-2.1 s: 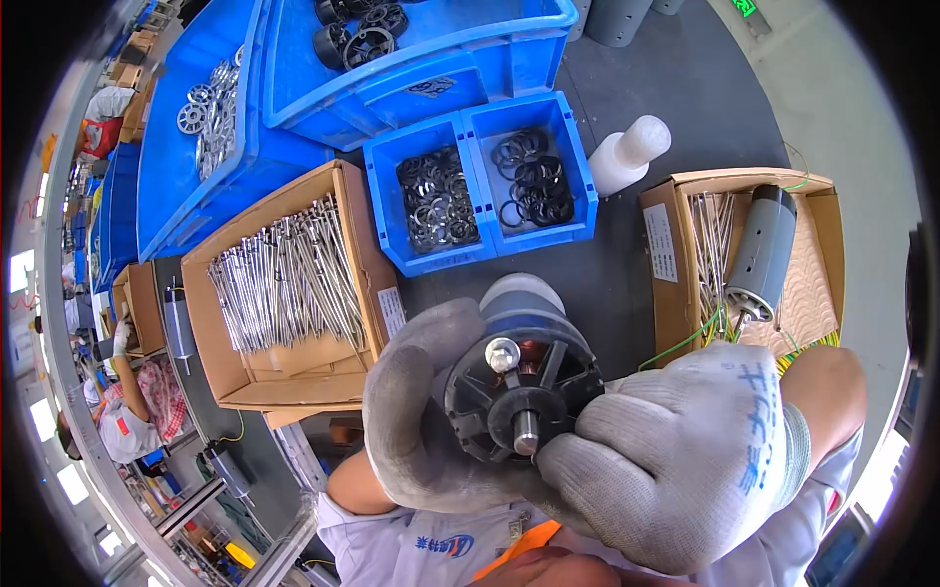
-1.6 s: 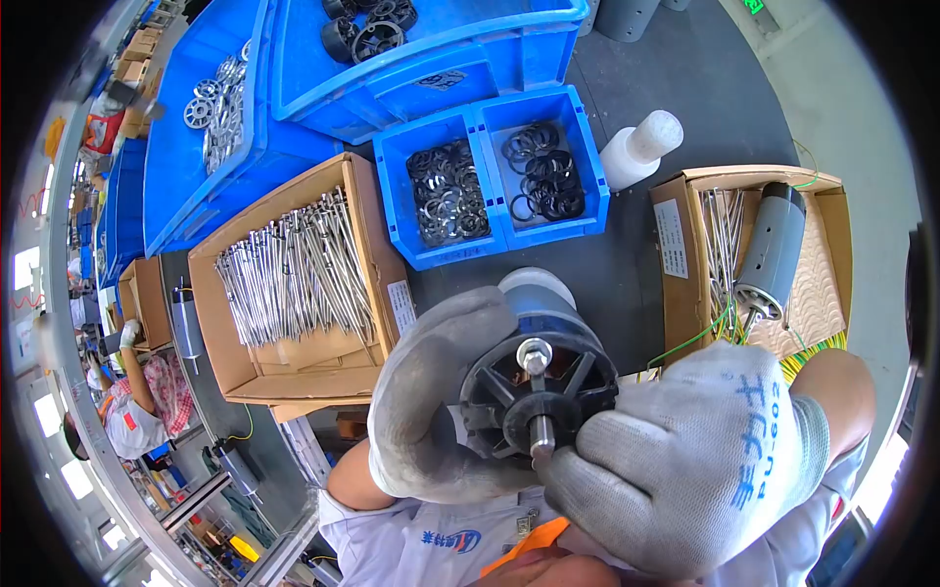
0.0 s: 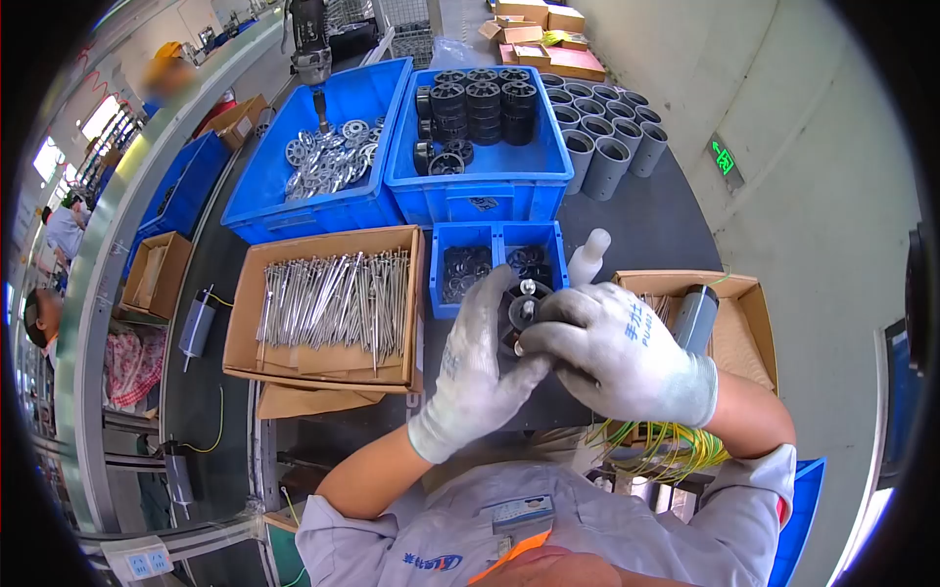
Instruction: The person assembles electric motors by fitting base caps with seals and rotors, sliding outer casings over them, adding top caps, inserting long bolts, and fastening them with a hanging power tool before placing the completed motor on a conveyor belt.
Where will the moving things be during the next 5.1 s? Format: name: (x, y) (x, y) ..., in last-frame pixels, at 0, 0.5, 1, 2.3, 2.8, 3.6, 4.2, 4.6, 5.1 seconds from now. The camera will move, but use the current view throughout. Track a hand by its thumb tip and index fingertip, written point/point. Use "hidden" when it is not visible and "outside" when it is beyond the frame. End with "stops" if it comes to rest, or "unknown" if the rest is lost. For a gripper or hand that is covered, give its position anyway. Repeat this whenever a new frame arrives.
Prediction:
gray motor with black top cap: (526, 316) (520, 324) (507, 300) (520, 326) (526, 317) (520, 317) (526, 320) (524, 319) (504, 280)
yellow-green ground wire on a bolt: (558, 353) (576, 326) hidden (571, 366) (592, 373) (592, 366) (590, 367) (591, 370) (584, 295)
black pneumatic screwdriver: (308, 41) (308, 41) hidden outside (505, 239) (565, 243) (553, 117) (580, 98) (469, 82)
left hand: (550, 360)/(505, 271) (555, 360)/(496, 276) (573, 326)/(506, 289) (540, 344)/(480, 276) (548, 346)/(492, 275) (546, 351)/(494, 277) (538, 350)/(495, 278) (541, 351)/(496, 276) (530, 312)/(471, 243)
right hand: (567, 368)/(534, 344) (539, 302)/(531, 280) (533, 278)/(537, 267) outside/(435, 9) (595, 93)/(538, 56) (528, 269)/(495, 156) (521, 152)/(499, 85) (534, 129)/(510, 71) (609, 287)/(618, 176)

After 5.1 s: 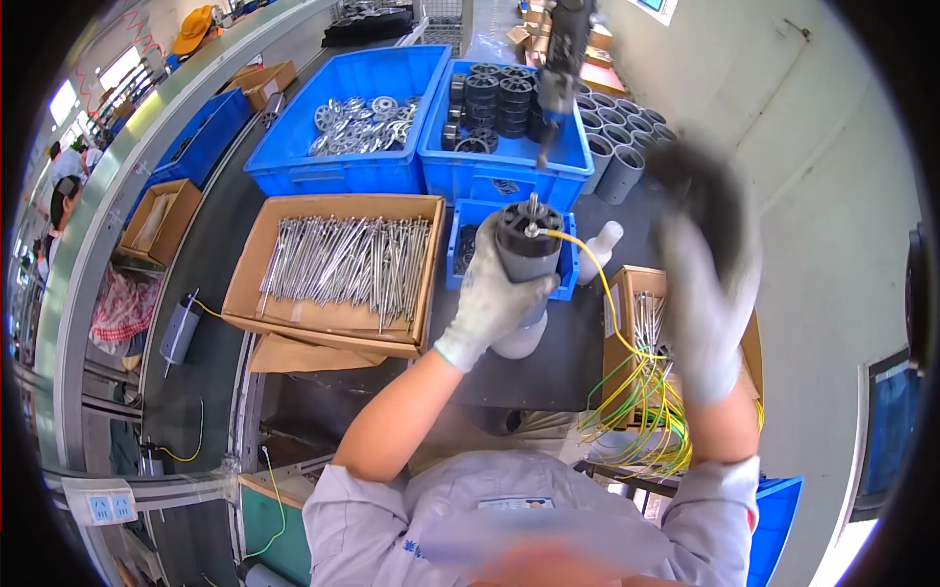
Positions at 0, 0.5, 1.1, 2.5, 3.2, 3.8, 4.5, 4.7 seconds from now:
gray motor with black top cap: (527, 249) (527, 240) (530, 247) (539, 281) (551, 285) stops
yellow-green ground wire on a bolt: (599, 271) (595, 238) (600, 240) (603, 315) (612, 328) (607, 333) (607, 329) (618, 330)
black pneumatic screwdriver: (564, 51) (564, 51) (564, 51) (564, 51) (597, 14) (657, 147) (657, 185) (699, 122)
left hand: (548, 282)/(500, 212) (547, 288)/(501, 224) (544, 297)/(519, 231) (562, 328)/(529, 237) (571, 327)/(522, 227) (581, 309)/(523, 233) (576, 312)/(524, 237) (571, 312)/(525, 235)
right hand: (653, 218)/(660, 142) (500, 315)/(533, 278) (499, 319)/(528, 276) (517, 368)/(550, 315) outside (598, 166)/(576, 105) (589, 226)/(578, 167) (658, 129)/(634, 61)

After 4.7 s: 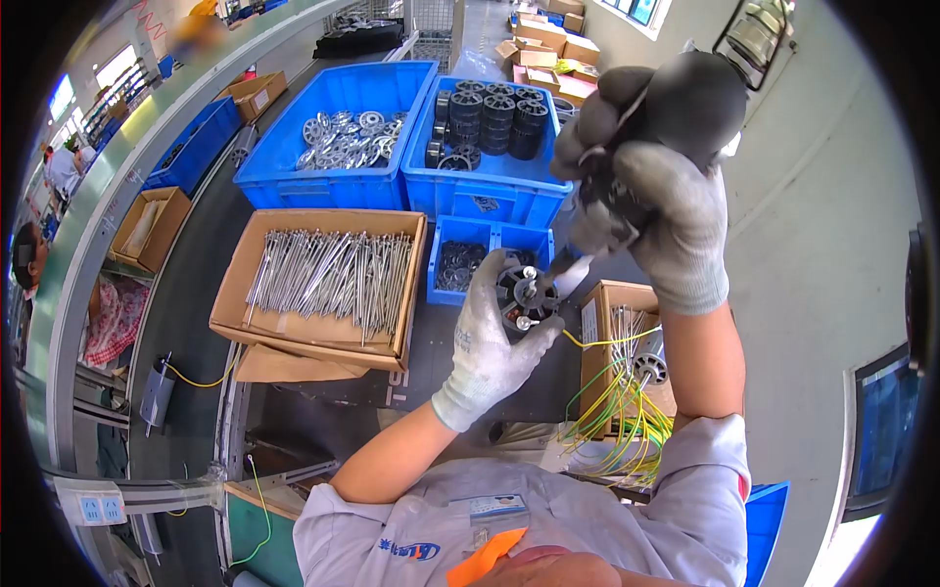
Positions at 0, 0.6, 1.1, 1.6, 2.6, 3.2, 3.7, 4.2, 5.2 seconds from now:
gray motor with black top cap: (526, 299) (525, 297) (513, 307) (505, 242) (206, 394) (185, 269) (168, 319) stops
yellow-green ground wire on a bolt: (590, 343) (591, 339) (576, 341) (577, 212) (223, 413) (219, 269) hidden hidden hidden
black pneumatic screwdriver: (654, 147) (608, 141) (599, 106) outside stops
left hand: (546, 326)/(500, 252) (554, 323)/(504, 254) (523, 357)/(496, 279) (551, 284)/(501, 214) (182, 407)/(201, 381) (196, 285)/(168, 272) (167, 260)/(148, 257) (311, 511)/(273, 467) (351, 199)/(352, 200)
right hand: (617, 154)/(598, 88) (554, 172)/(543, 136) (582, 104)/(580, 85) (546, 369)/(546, 352) (475, 476)/(451, 458) (499, 436)/(493, 422) (457, 434)/(448, 414) (497, 491)/(449, 469) (628, 425)/(627, 390)

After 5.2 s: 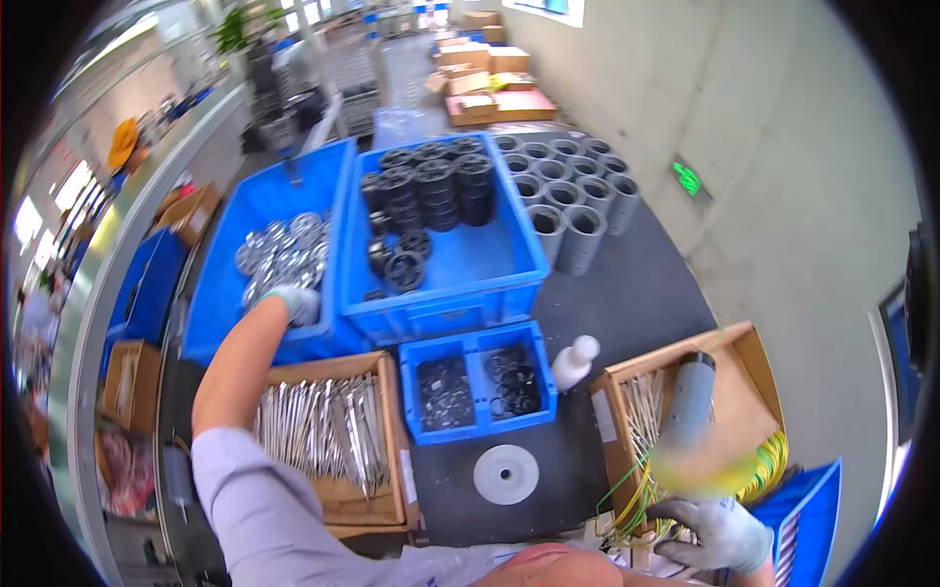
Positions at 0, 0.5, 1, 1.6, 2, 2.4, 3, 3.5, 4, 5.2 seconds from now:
silver spoked base cap: hidden (293, 279) (512, 481) (500, 477) (500, 477) (498, 478) (515, 481) (515, 481) (515, 481) (503, 479)
rotor with copper windings: hidden hidden hidden hidden hidden hidden hidden hidden (814, 525) (617, 506)
left hand: (310, 324)/(312, 321) (274, 281)/(279, 274) (512, 509)/(504, 481) (507, 498)/(462, 457) (501, 499)/(463, 458) (515, 494)/(461, 455) (509, 558)/(452, 508) (591, 549)/(514, 497) (618, 566)/(569, 491) (523, 502)/(466, 458)
right hand: (658, 550)/(654, 514) (672, 567)/(666, 531) (522, 433)/(524, 422) (508, 403)/(502, 393) (517, 466)/(509, 457) (515, 468)/(503, 459) (769, 567)/(770, 551) (759, 536)/(760, 534) (820, 523)/(819, 523) (577, 532)/(597, 466)

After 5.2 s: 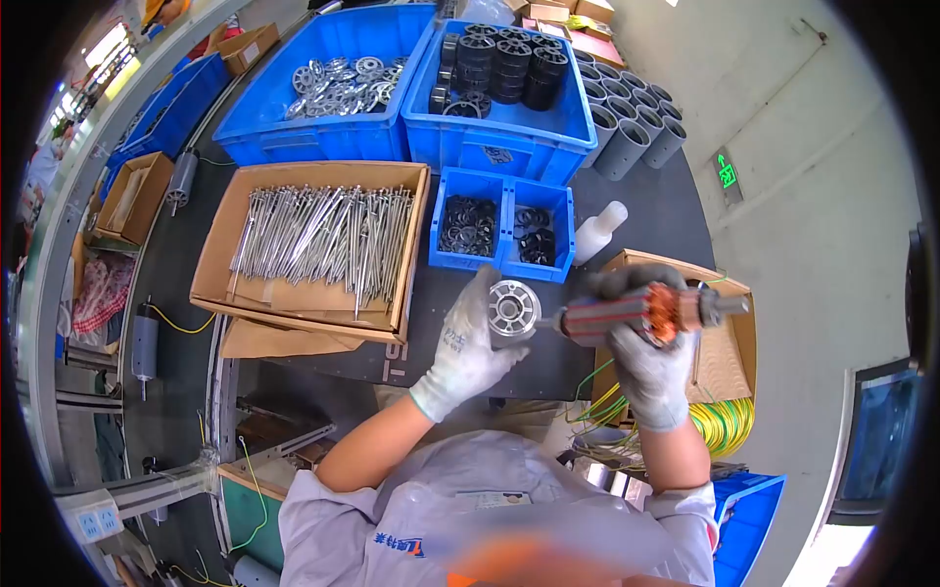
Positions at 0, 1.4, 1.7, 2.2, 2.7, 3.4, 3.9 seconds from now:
rotor with copper windings: (646, 316) (534, 293) (543, 296) hidden hidden hidden (531, 287)
left hand: (521, 344)/(486, 270) (521, 338)/(493, 272) (528, 341)/(490, 252) (526, 318)/(532, 278) (534, 317)/(538, 267) (543, 319)/(531, 245) (535, 324)/(520, 234)
right hand: (606, 332)/(631, 273) (506, 326)/(511, 272) (528, 316)/(528, 242) (524, 247)/(498, 234) (530, 241)/(498, 239) (543, 257)/(509, 249) (616, 203)/(636, 182)

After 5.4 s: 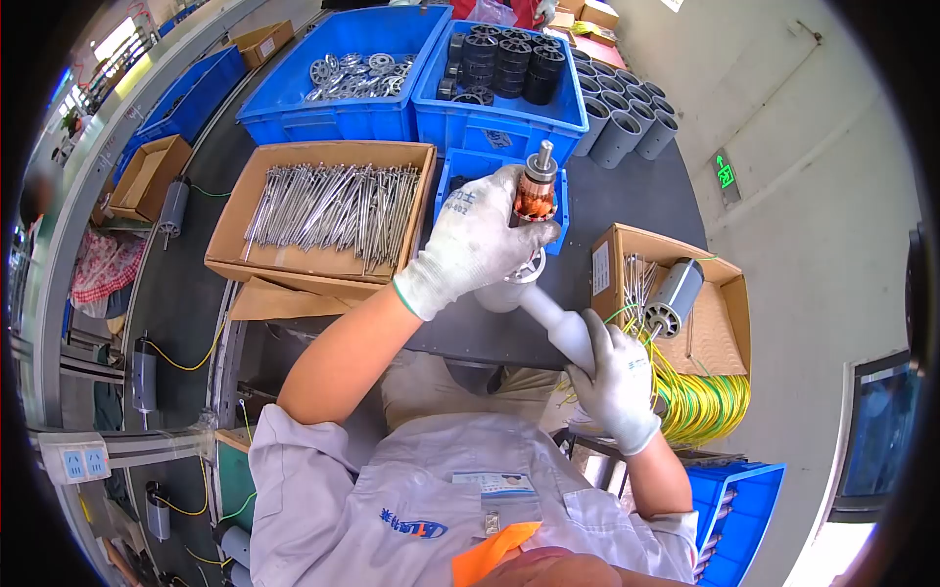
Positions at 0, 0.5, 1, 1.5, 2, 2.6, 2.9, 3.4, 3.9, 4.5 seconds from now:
silver spoked base cap: (526, 266) (526, 266) (526, 266) (526, 266) (526, 266) (510, 270) (510, 269) (503, 272) (512, 273) (524, 275)
rotor with copper windings: (535, 203) (529, 200) (516, 179) (644, 240) (642, 311) (621, 274) (560, 247) (538, 249) (528, 243) (512, 246)
white plastic mallet: (566, 329) (691, 365) (715, 318) (697, 320) (697, 320) (697, 320) (697, 320) (697, 320) (697, 320) (702, 307)
left hand: (550, 231)/(531, 192) (548, 227)/(531, 194) (552, 199)/(530, 161) (615, 289)/(631, 172) (542, 348)/(560, 307) (521, 308)/(494, 232) (523, 303)/(491, 232) (523, 300)/(489, 233) (525, 309)/(493, 234) (507, 295)/(469, 234)
right hand: (578, 375)/(596, 316) (626, 378)/(673, 325) (716, 342)/(734, 328) (583, 275)/(620, 197) (637, 325)/(641, 263) (574, 278)/(612, 228) (519, 252)/(544, 213) (502, 261)/(518, 222) (511, 272)/(521, 221) (706, 314)/(714, 321)

